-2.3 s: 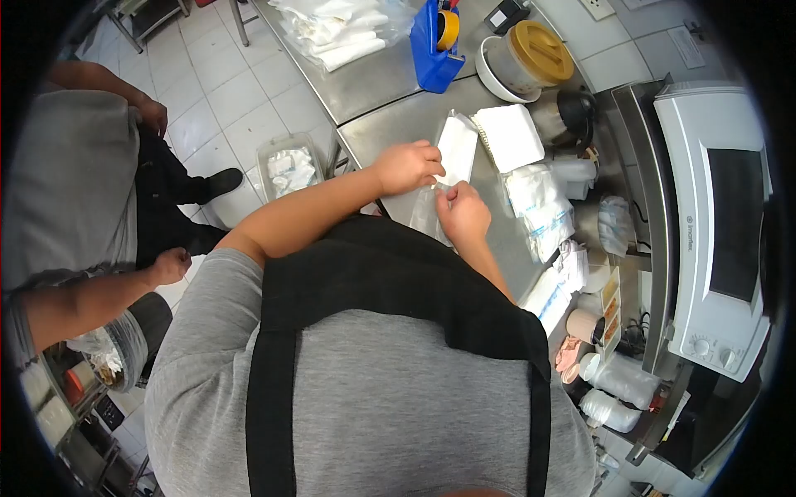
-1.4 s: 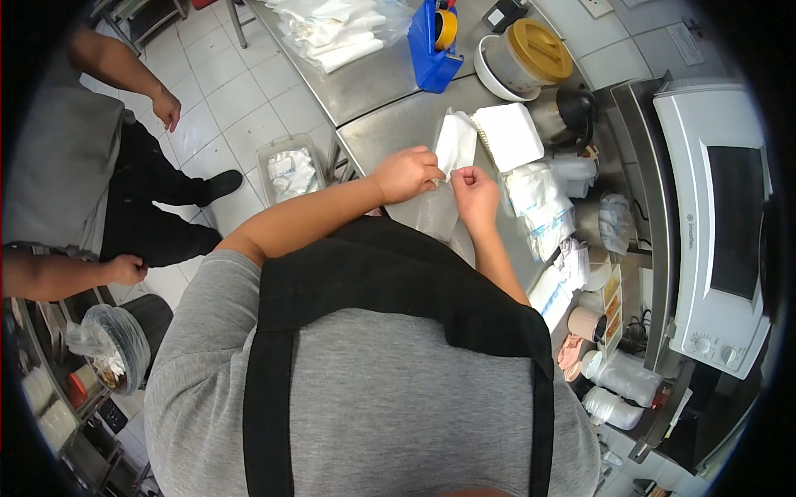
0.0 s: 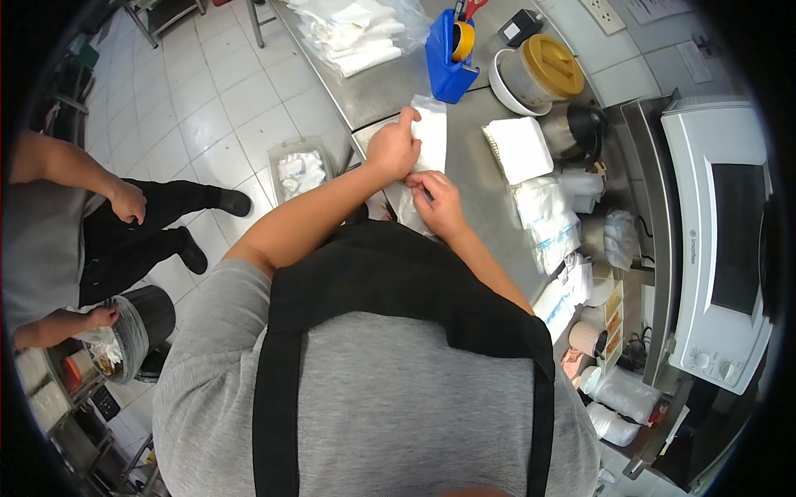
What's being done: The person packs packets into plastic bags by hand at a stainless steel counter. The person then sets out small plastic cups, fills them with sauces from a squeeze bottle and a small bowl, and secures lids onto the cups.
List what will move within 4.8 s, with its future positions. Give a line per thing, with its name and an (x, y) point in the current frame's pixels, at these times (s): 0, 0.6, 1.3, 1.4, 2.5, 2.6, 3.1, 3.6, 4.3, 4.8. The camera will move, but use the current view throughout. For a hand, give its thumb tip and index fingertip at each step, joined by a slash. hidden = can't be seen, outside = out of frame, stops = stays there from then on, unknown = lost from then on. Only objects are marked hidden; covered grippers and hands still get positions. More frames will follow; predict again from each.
left hand: (417, 142)/(414, 119) (415, 143)/(425, 129) (414, 179)/(445, 170) (416, 177)/(448, 167) (404, 173)/(414, 169) (406, 180)/(421, 175) (404, 195)/(419, 185) (421, 196)/(418, 180) (425, 184)/(416, 174) (422, 161)/(410, 162)
right hand: (418, 190)/(411, 183) (439, 201)/(428, 192) (469, 198)/(451, 188) (466, 200)/(449, 193) (453, 199)/(442, 189) (454, 198)/(443, 189) (457, 202)/(448, 198) (454, 184)/(454, 174) (444, 175)/(452, 175) (443, 154)/(456, 157)

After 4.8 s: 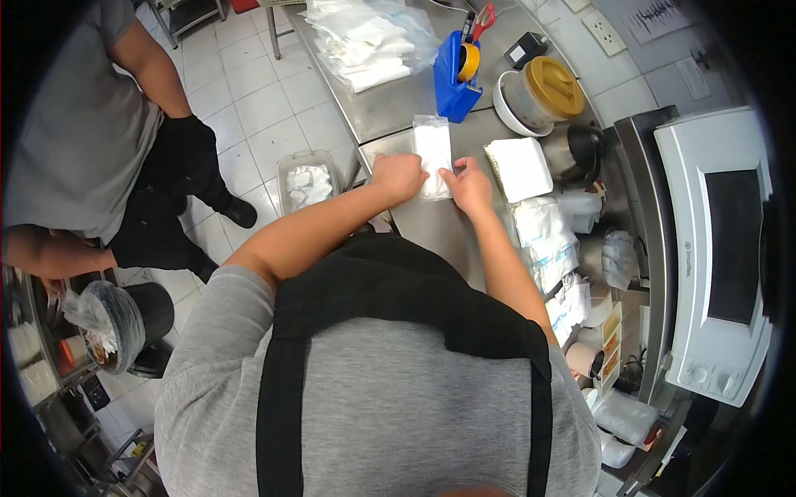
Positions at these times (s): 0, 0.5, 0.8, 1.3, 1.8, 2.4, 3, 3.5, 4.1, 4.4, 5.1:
clear plastic bag with white packet: (433, 158) (425, 145) (431, 147) (436, 164) (390, 116) (391, 120) (388, 121) (380, 125) (387, 94) (414, 100) (419, 116)
left hand: (424, 176)/(413, 177) (430, 160)/(400, 126) (435, 155)/(436, 136) (437, 172)/(445, 164) (394, 125)/(394, 117) (396, 126)/(396, 117) (394, 122)/(394, 112) (385, 125)/(387, 114) (393, 98)/(395, 85) (421, 107)/(425, 91) (423, 120)/(422, 104)
right hand: (445, 170)/(458, 174) (441, 160)/(448, 159) (451, 145)/(456, 137) (441, 121)/(446, 117) (469, 74)/(467, 86) (470, 108)/(463, 115) (469, 108)/(466, 114) (465, 110)/(465, 115) (435, 134)/(454, 133) (425, 126)/(453, 129) (434, 135)/(433, 136)

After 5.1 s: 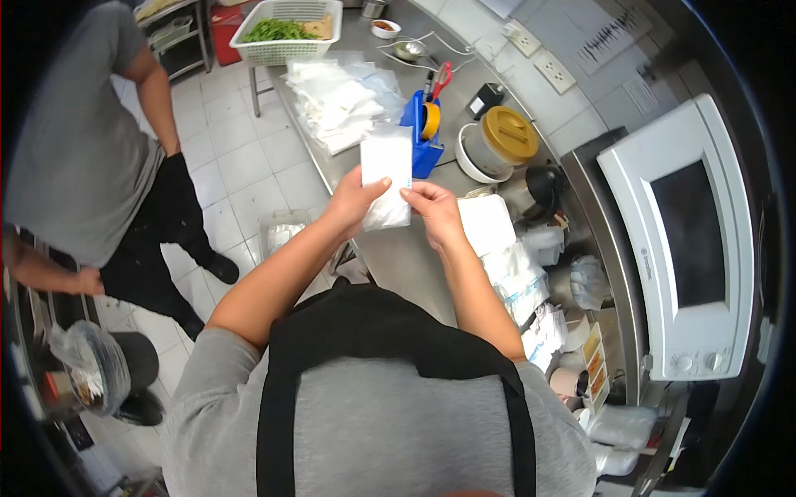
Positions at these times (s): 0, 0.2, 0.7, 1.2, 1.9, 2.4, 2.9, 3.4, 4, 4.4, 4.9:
clear plastic bag with white packet: (387, 176) (380, 201) (515, 273) (523, 272) (518, 278) stops
clear plastic bag with white packet: hidden hidden hidden hidden (353, 87) (357, 89) (395, 81) (391, 110) (403, 110) (406, 119) (424, 222)
clear plastic bag with white packet: hidden hidden hidden hidden (350, 97) (353, 98) (383, 96) (373, 127) (375, 134) stops
left hand: (390, 179)/(389, 165) (381, 179)/(384, 172) (383, 205)/(388, 208) (335, 199)/(343, 201) (327, 103)/(318, 93) (315, 77)/(311, 74) (382, 50)/(379, 51) (349, 80)/(346, 82) (373, 96)/(378, 78) (377, 102)/(395, 58) (367, 218)/(370, 214)
right hand: (400, 192)/(401, 193) (399, 213)/(403, 212) (514, 284)/(527, 274) (536, 278)/(548, 268) (514, 256)/(533, 250) (447, 275)/(455, 265) (429, 256)/(435, 244) (430, 253)/(436, 243) (441, 119)/(466, 106) (440, 101)/(446, 98) (479, 269)/(473, 266)

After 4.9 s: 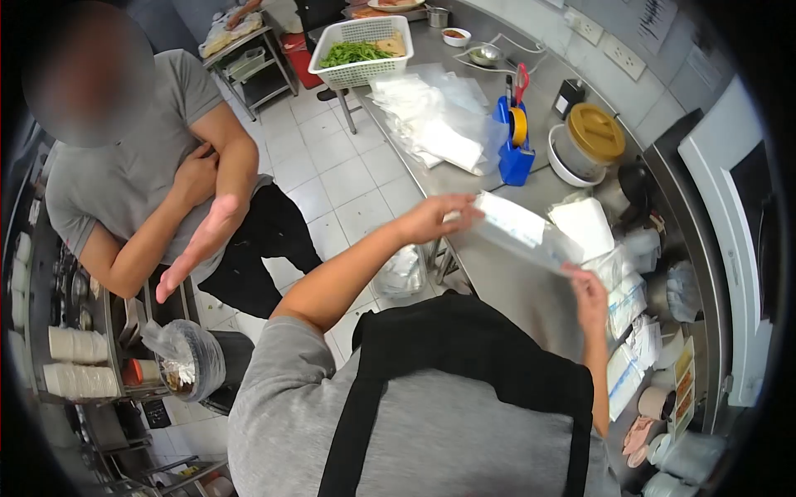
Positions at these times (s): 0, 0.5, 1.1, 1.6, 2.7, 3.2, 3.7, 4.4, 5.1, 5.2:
clear plastic bag with white packet: (520, 231) (515, 259) (516, 257) (500, 248) (499, 230) (497, 233) (497, 235) (499, 236) (501, 226) (500, 225)
left hand: (464, 229)/(466, 225) (464, 244)/(465, 238) (478, 222)/(473, 218) (485, 204)/(482, 199) (469, 256)/(499, 250) (475, 270)/(497, 263) (472, 266)/(490, 260) (470, 275)/(494, 264) (482, 251)/(478, 250) (485, 242)/(476, 243)
right hand: (574, 278)/(568, 275) (555, 291)/(555, 293) (563, 275)/(568, 274) (515, 263)/(513, 246) (514, 266)/(505, 253) (516, 262)/(504, 252) (512, 277)/(506, 268) (502, 282)/(500, 275) (500, 268)/(507, 258) (502, 254)/(506, 258)

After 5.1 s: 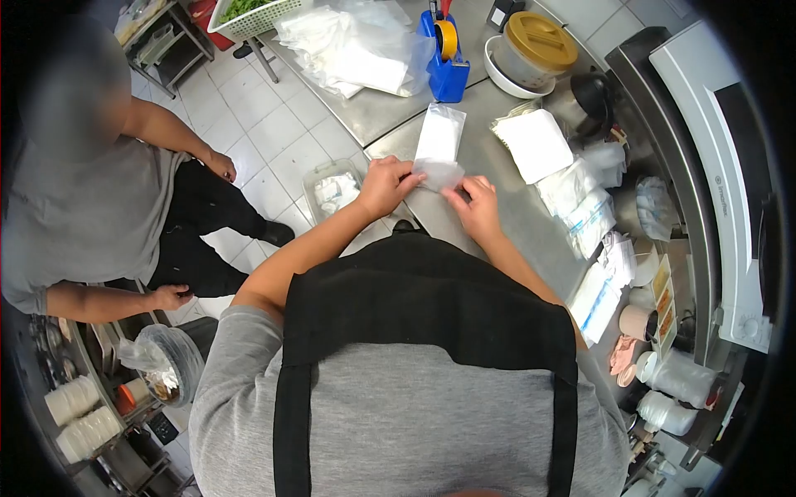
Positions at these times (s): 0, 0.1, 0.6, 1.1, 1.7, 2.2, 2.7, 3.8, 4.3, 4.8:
clear plastic bag with white packet: (439, 148) (437, 147) (426, 140) (433, 131) (407, 135) (381, 116) (389, 111) (426, 133) (406, 152) (418, 136)
left hand: (421, 179)/(415, 178) (423, 168)/(413, 171) (416, 160)/(409, 143) (405, 135)/(384, 121) (403, 126)/(397, 119) (372, 108)/(368, 105) (380, 100)/(374, 95) (409, 114)/(405, 104) (383, 109)/(381, 102) (409, 116)/(399, 105)
right hand: (444, 196)/(451, 183) (445, 180)/(451, 183) (438, 160)/(452, 160) (443, 144)/(447, 147) (434, 125)/(435, 131) (454, 48)/(453, 62) (457, 86)/(455, 91) (449, 131)/(459, 127) (456, 194)/(461, 156) (446, 166)/(449, 154)

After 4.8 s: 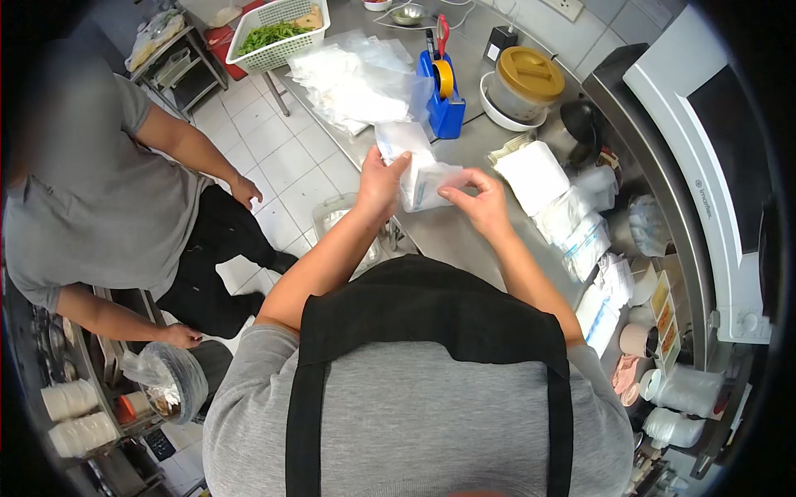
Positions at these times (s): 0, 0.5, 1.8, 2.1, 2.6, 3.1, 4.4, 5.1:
clear plastic bag with white packet: (417, 170) (425, 158) (416, 156) (413, 160) (400, 162) (409, 170) (430, 178) (426, 180)
left hand: (409, 152)/(401, 142) (426, 160)/(417, 144) (408, 147)/(405, 136) (405, 151)/(401, 139) (395, 156)/(391, 141) (391, 150)/(386, 140) (415, 180)/(412, 159) (409, 179)/(406, 156)
right hand: (441, 197)/(444, 186) (433, 171)/(440, 169) (436, 160)/(445, 142) (430, 158)/(438, 141) (418, 168)/(421, 160) (437, 163)/(438, 156) (439, 156)/(444, 158) (433, 161)/(428, 149)

